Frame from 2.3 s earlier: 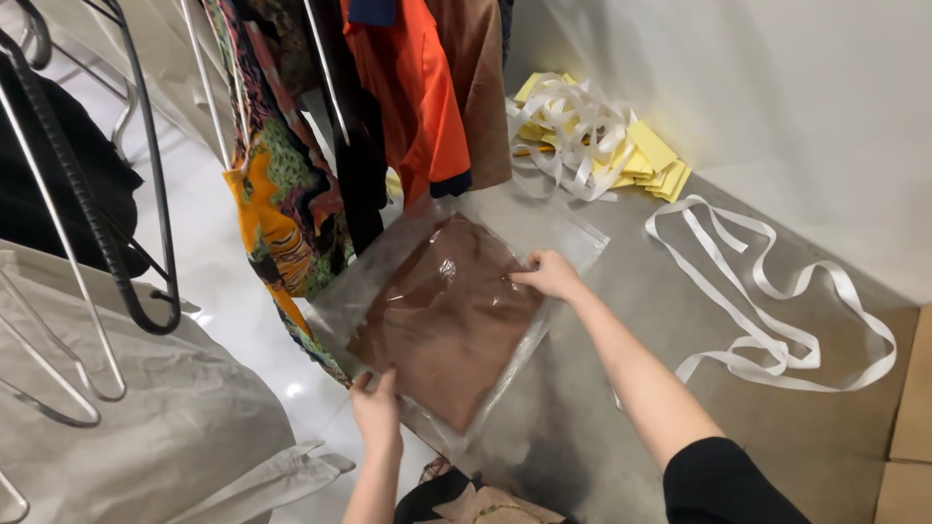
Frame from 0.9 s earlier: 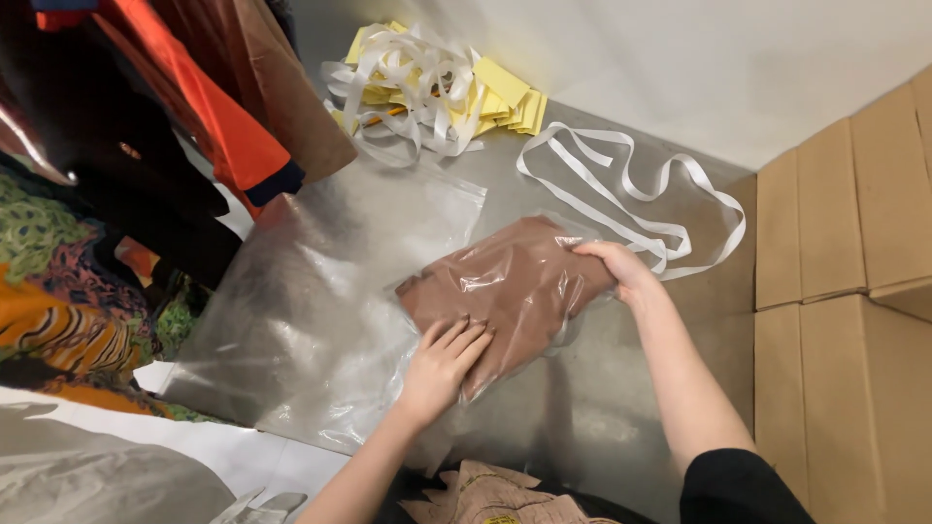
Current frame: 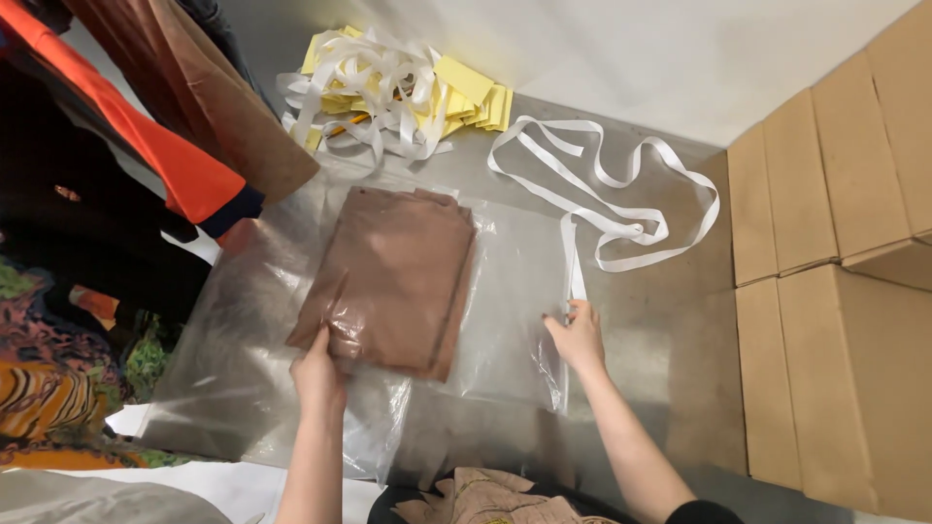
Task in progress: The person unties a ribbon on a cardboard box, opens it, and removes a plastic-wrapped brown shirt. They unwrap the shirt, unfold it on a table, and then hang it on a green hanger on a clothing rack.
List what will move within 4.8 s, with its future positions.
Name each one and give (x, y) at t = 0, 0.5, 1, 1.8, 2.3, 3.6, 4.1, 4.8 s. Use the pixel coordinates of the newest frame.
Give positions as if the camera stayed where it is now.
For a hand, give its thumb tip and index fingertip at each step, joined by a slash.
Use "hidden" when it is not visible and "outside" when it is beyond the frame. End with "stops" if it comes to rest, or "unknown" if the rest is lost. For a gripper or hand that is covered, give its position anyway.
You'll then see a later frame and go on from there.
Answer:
clear plastic garment bag: (440, 294) (443, 292) (443, 292) (443, 292) (443, 292) (445, 292) (444, 288) (459, 291)
long white ribbon: (604, 201) (610, 201) (612, 189) (609, 182) (555, 108) hidden hidden hidden
left hand: (330, 319)/(328, 337) (334, 337)/(281, 319) (443, 295)/(420, 259) (443, 289)/(420, 254) (447, 291)/(420, 256) (447, 294)/(424, 258) (454, 303)/(429, 269) (533, 329)/(519, 348)
right hand: (547, 321)/(572, 304) (589, 312)/(607, 292) (655, 241)/(650, 245) (601, 193)/(612, 179) (548, 58)/(554, 71) (562, 311)/(581, 294) (565, 309)/(569, 304) (559, 285)/(546, 284)

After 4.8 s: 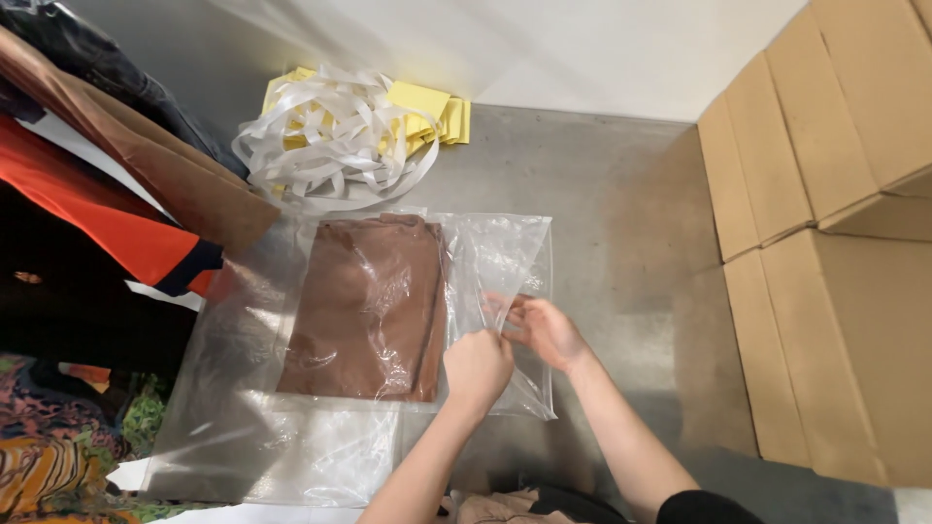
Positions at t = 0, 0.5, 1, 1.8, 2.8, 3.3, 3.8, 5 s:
brown T-shirt: (367, 307) (367, 307) (370, 313) (383, 302) (618, 294) stops
clear plastic garment bag: (422, 313) (417, 315) (421, 318) (424, 316) (430, 303) (426, 308) (420, 324) (298, 371)
left hand: (503, 340)/(494, 360) (511, 342)/(503, 356) (335, 289)/(323, 283) (315, 306)/(286, 292) (376, 297)/(342, 274) (320, 307)/(281, 297) (301, 318)/(285, 310) (257, 505)/(276, 502)
right hand: (518, 294)/(503, 296) (449, 280)/(460, 260) (409, 276)/(430, 270) (438, 273)/(436, 271) (643, 270)/(661, 256) (649, 248)/(680, 216) (533, 288)/(561, 263) (294, 242)/(280, 198)

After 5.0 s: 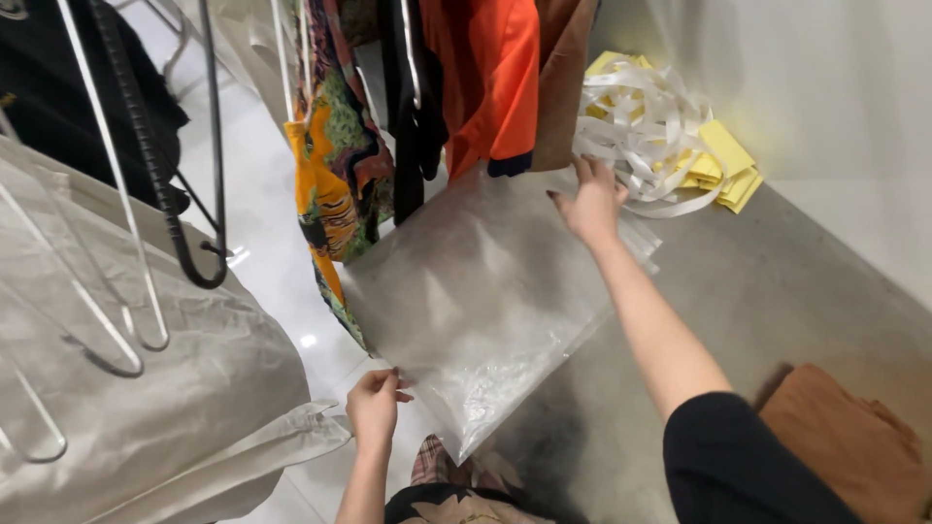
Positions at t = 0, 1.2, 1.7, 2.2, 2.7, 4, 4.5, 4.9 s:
brown T-shirt: (845, 441) (845, 441) (824, 484) (795, 469) (880, 501) (734, 424) (737, 433) (678, 372)
clear plastic garment bag: (488, 298) (428, 291) stops
left hand: (392, 371)/(403, 380) (642, 413)/(632, 412) (753, 518)/(742, 475) (760, 514)/(744, 474) (729, 375)/(718, 391) (715, 478)/(744, 418) (712, 383)/(732, 381) (574, 238)/(555, 234)
right hand: (552, 196)/(572, 155) (834, 505)/(889, 509) outside outside (789, 423)/(796, 415) (762, 424)/(782, 435) (814, 411)/(792, 399) (740, 429)/(781, 425)

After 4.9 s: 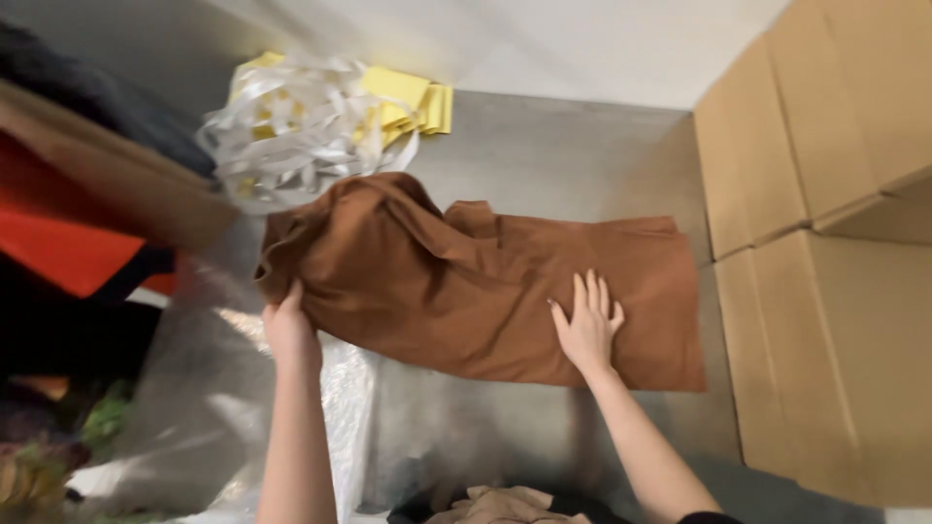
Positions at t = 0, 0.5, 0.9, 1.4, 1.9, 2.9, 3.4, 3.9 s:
brown T-shirt: (488, 294) (479, 302) (473, 299) (468, 301) (460, 295) (453, 284) (453, 286) (459, 290)
left hand: (298, 266)/(292, 270) (278, 347)/(231, 344) (344, 295)/(310, 274) (344, 294)/(310, 274) (346, 294)/(312, 273) (340, 293)/(309, 271) (338, 291)/(307, 271) (324, 342)/(355, 353)
right hand: (553, 304)/(576, 277) (553, 302)/(576, 277) (530, 272)/(553, 247) (446, 226)/(467, 202) (438, 177)/(439, 164) (403, 197)/(384, 172) (406, 187)/(407, 179) (385, 377)/(387, 372)

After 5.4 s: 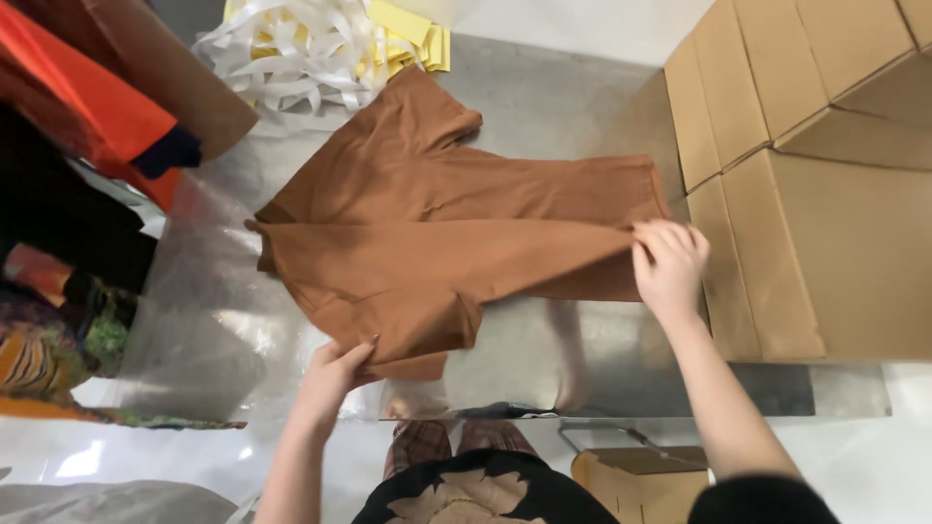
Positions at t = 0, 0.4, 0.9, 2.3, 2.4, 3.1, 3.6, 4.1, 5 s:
brown T-shirt: (459, 233) (477, 282) (489, 344) (475, 285) (479, 287) (472, 286) (474, 295) (470, 305) (454, 260)
left hand: (375, 340)/(377, 348) (320, 408)/(331, 406) (300, 507)/(313, 498) (343, 331)/(304, 303) (343, 329)/(307, 304) (340, 331)/(304, 306) (337, 330)/(302, 306) (327, 299)/(279, 277) (319, 268)/(272, 248)
right hand: (641, 241)/(632, 234) (627, 363)/(621, 356) (651, 469)/(653, 474) (674, 399)/(688, 405) (679, 398)/(700, 402) (680, 394)/(690, 407) (686, 421)/(693, 434) (645, 317)/(637, 318) (426, 96)/(435, 91)

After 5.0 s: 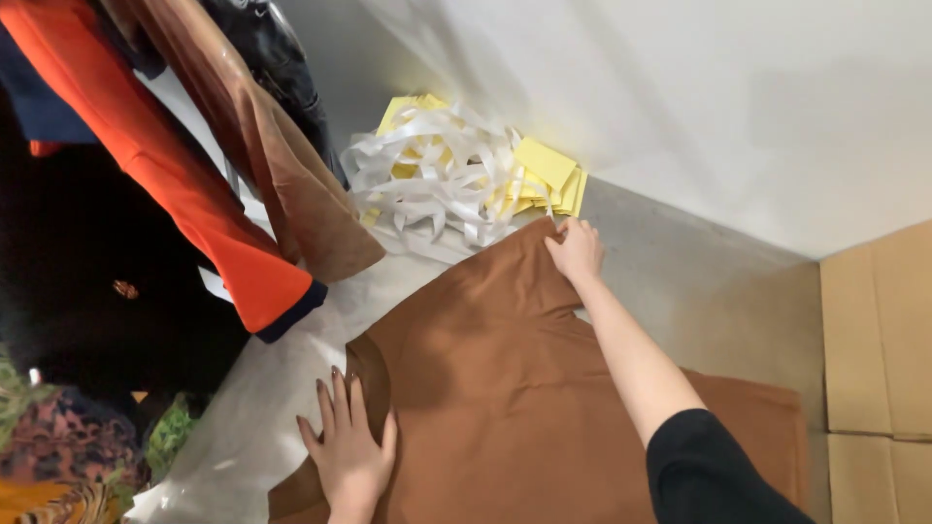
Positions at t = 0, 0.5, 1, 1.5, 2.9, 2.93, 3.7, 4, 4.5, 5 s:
brown T-shirt: (532, 429) (532, 444) (542, 471) (540, 483) (558, 455) (557, 465) stops
left hand: (392, 414)/(353, 378) (391, 409)/(354, 375) (395, 396)/(350, 365) (465, 340)/(457, 302) stops
right hand: (549, 238)/(560, 235) (557, 209)/(562, 216) (597, 297)/(605, 280) (660, 371)/(665, 370) (749, 403)/(781, 393) (735, 398)/(767, 385) (558, 405)/(567, 361) (611, 316)/(631, 283) (564, 269)/(582, 243) (701, 409)/(731, 387)

